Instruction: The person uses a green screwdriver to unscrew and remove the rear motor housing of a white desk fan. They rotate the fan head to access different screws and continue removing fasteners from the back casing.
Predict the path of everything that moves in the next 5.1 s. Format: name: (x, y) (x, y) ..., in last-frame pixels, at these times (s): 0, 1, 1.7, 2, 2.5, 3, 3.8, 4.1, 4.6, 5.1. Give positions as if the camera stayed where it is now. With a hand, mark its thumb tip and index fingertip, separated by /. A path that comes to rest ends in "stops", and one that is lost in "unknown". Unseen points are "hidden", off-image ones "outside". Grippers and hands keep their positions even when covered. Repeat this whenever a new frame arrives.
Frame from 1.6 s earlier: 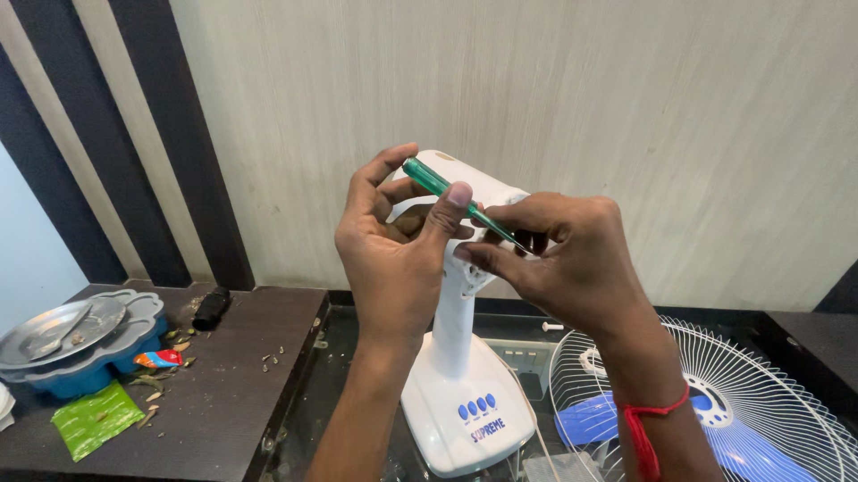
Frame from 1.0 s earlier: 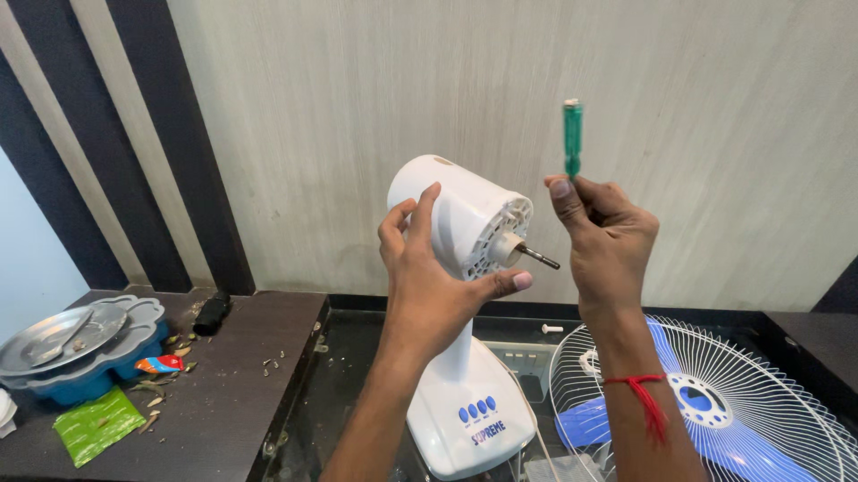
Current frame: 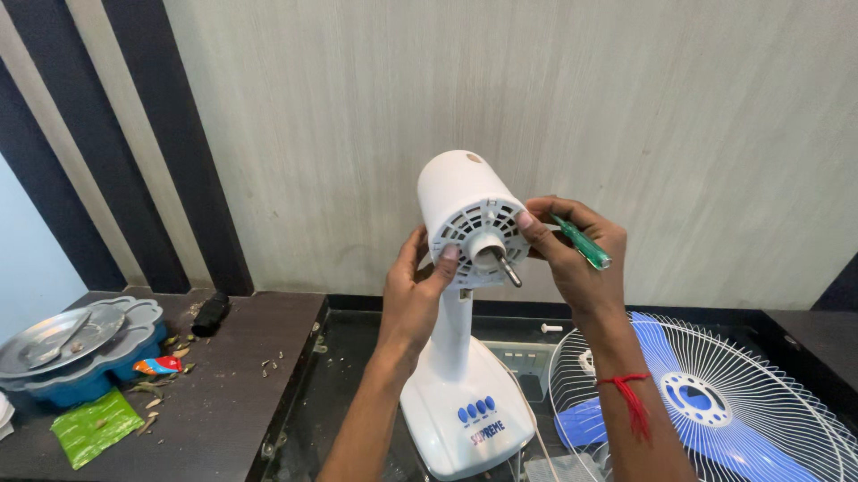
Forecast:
green screwdriver: (574, 237) (598, 236) (557, 125) (550, 135) (532, 144) (528, 147) (511, 153) (512, 154) (512, 155) (524, 145)
white desk fan motor head: (471, 217) (478, 220) (481, 221) (488, 220) stops
left hand: (459, 249)/(431, 226) (443, 244)/(433, 254) (492, 229)/(461, 184) (503, 230)/(482, 200) (479, 220)/(477, 203) (497, 227)/(477, 207) (497, 234)/(474, 203) (498, 235)/(473, 205) (499, 235)/(472, 213) (499, 233)/(472, 212)
right hand: (523, 217)/(524, 210) (540, 207)/(542, 196) (510, 144)/(587, 80) (506, 152)/(591, 75) (508, 148)/(568, 89) (505, 158)/(551, 108) (500, 157)/(528, 117) (501, 159)/(527, 118) (504, 168)/(527, 123) (506, 161)/(546, 96)

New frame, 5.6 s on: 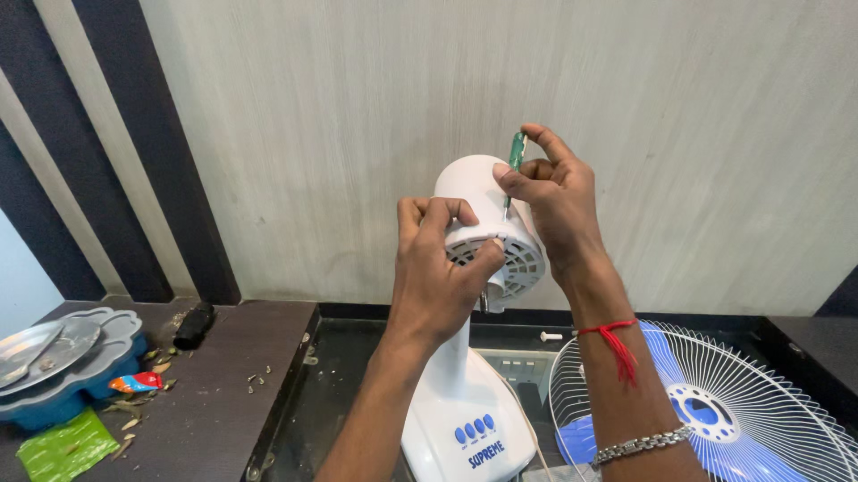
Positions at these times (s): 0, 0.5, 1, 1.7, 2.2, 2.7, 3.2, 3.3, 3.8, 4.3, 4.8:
green screwdriver: (513, 167) (510, 173) (513, 173) (529, 162) (507, 170) (511, 168) (525, 155) (532, 156) (590, 130) (611, 179) (605, 231)
left hand: (497, 249)/(473, 225) (498, 251)/(473, 229) (499, 250)/(474, 227) (498, 251)/(474, 225) (495, 249)/(472, 225) (496, 250)/(471, 224) (494, 246)/(470, 219) (496, 245)/(471, 220) (483, 252)/(453, 226) (464, 254)/(439, 235) (482, 240)/(458, 219)
right hand: (499, 171)/(520, 132) (498, 175)/(513, 139) (504, 181)/(519, 144) (508, 169)/(540, 122) (495, 176)/(516, 136) (501, 172)/(518, 130) (510, 159)/(548, 105) (522, 156)/(552, 112) (584, 133)/(645, 99) (600, 173)/(618, 165) (577, 213)/(612, 221)

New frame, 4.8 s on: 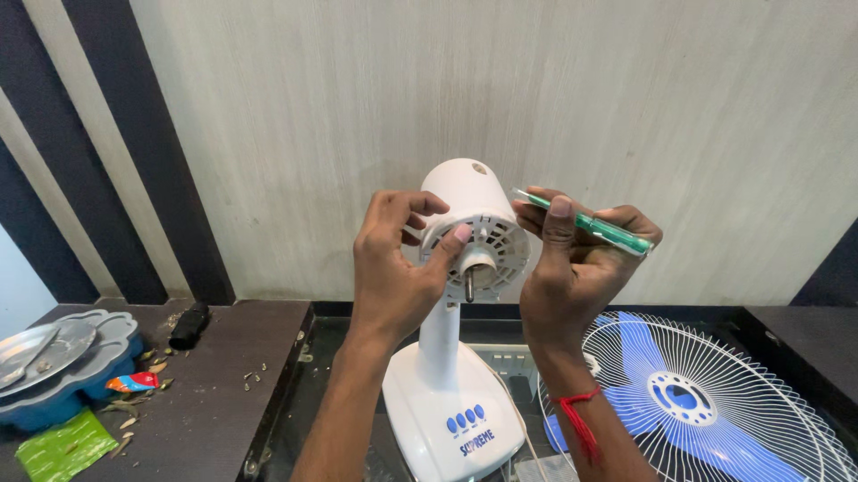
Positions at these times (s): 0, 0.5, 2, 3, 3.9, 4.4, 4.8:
green screwdriver: (583, 222) (615, 224) (527, 179) (521, 187) (530, 197) (544, 191) (529, 201)
left hand: (468, 233)/(445, 213) (467, 233)/(446, 216) (480, 229)/(473, 208) (472, 226)/(471, 212) (503, 279)/(484, 207) (502, 277)/(476, 211) (503, 275)/(477, 210)
right hand: (557, 205)/(590, 213) (609, 207)/(622, 217) (517, 178)/(516, 164) (520, 205)/(552, 151) (517, 200)/(552, 169) (527, 195)/(590, 149) (515, 201)/(550, 176)

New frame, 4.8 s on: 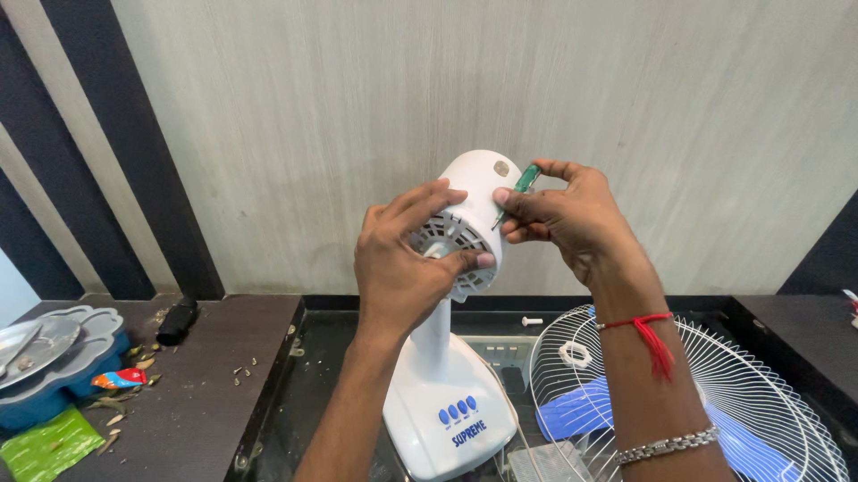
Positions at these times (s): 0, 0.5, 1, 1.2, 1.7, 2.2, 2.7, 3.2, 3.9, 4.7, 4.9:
green screwdriver: (516, 193) (529, 186) (535, 182) (533, 180) (529, 158) (491, 140) (444, 154) (442, 154) (443, 157) (448, 154) (445, 144)
left hand: (491, 268)/(463, 203) (491, 271)/(461, 207) (489, 271)/(457, 207) (488, 273)/(459, 209) (468, 248)/(444, 206) (454, 239)/(420, 219) (457, 238)/(426, 215) (455, 231)/(428, 213) stops
right hand: (502, 193)/(537, 168) (514, 193)/(579, 153) (512, 187)/(581, 140) (515, 185)/(577, 140) (521, 153)/(568, 132) (469, 147)/(541, 77) (431, 166)/(441, 115) (429, 175)/(444, 112) (427, 176)/(445, 122) (426, 175)/(449, 115) (427, 170)/(445, 88)

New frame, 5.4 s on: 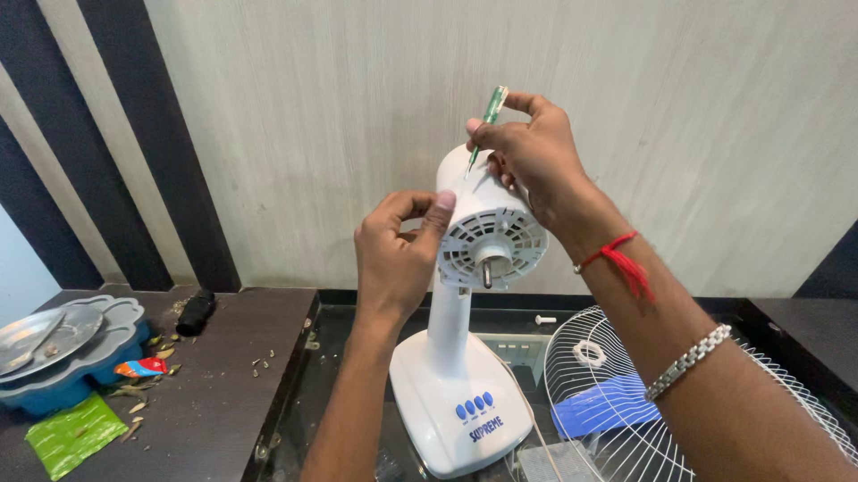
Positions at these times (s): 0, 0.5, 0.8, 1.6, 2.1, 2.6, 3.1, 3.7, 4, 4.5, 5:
green screwdriver: (487, 125) (402, 174) (381, 192) (403, 193) (407, 200) (411, 202) (425, 203) (428, 206) (426, 203) (416, 204) (408, 230)
white desk fan motor head: (488, 213) (479, 219) (479, 219) (471, 211) (472, 210) (466, 210) stops
left hand: (450, 201)/(447, 213) (424, 183)/(427, 166) (386, 177)/(402, 185) (407, 194)/(357, 150) (407, 203)/(374, 154) (418, 187)/(386, 161) (436, 189)/(398, 158) (438, 199)/(414, 175) (439, 194)/(414, 171) (419, 190)/(396, 167) (409, 221)/(394, 198)
right hand: (472, 127)/(499, 104) (418, 185)/(429, 181) (427, 230)/(439, 195) (473, 262)/(483, 215) (473, 267)/(484, 205) (439, 272)/(514, 198) (449, 261)/(511, 193) (451, 258)/(515, 194) (451, 261)/(513, 193) (450, 262)/(513, 191) (455, 275)/(511, 189)

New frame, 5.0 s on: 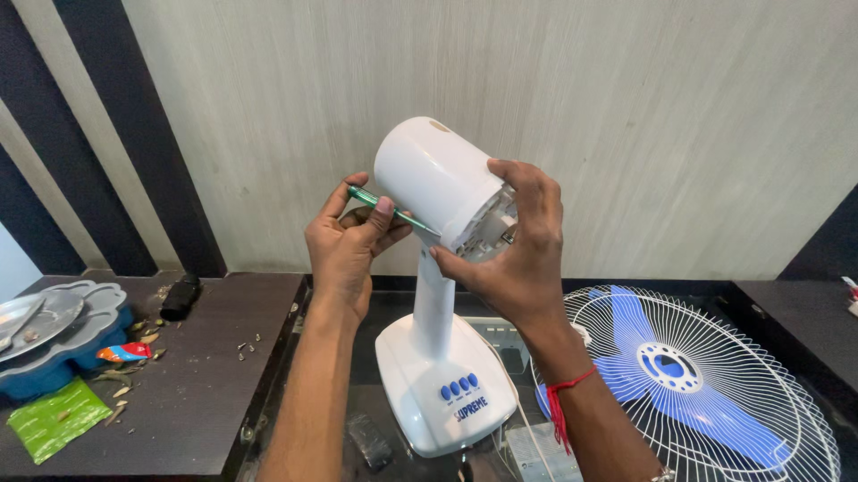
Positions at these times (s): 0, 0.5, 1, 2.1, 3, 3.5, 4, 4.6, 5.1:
green screwdriver: (390, 210) (395, 214) (392, 206) (379, 208) (384, 238) (389, 240) (399, 243) stops
left hand: (390, 201)/(375, 177) (395, 206)/(381, 184) (398, 199)/(378, 171) (386, 199)/(360, 167) (380, 230)/(360, 207) (385, 232)/(364, 212) (399, 235)/(382, 221) (401, 228)/(376, 209) (404, 231)/(382, 213)
right hand: (439, 256)/(494, 165) (426, 258)/(488, 165) (426, 268)/(486, 163) (423, 272)/(484, 162) (434, 275)/(558, 194) (434, 277)/(525, 187) (437, 283)/(514, 187) (442, 276)/(509, 191) (442, 275)/(509, 190)

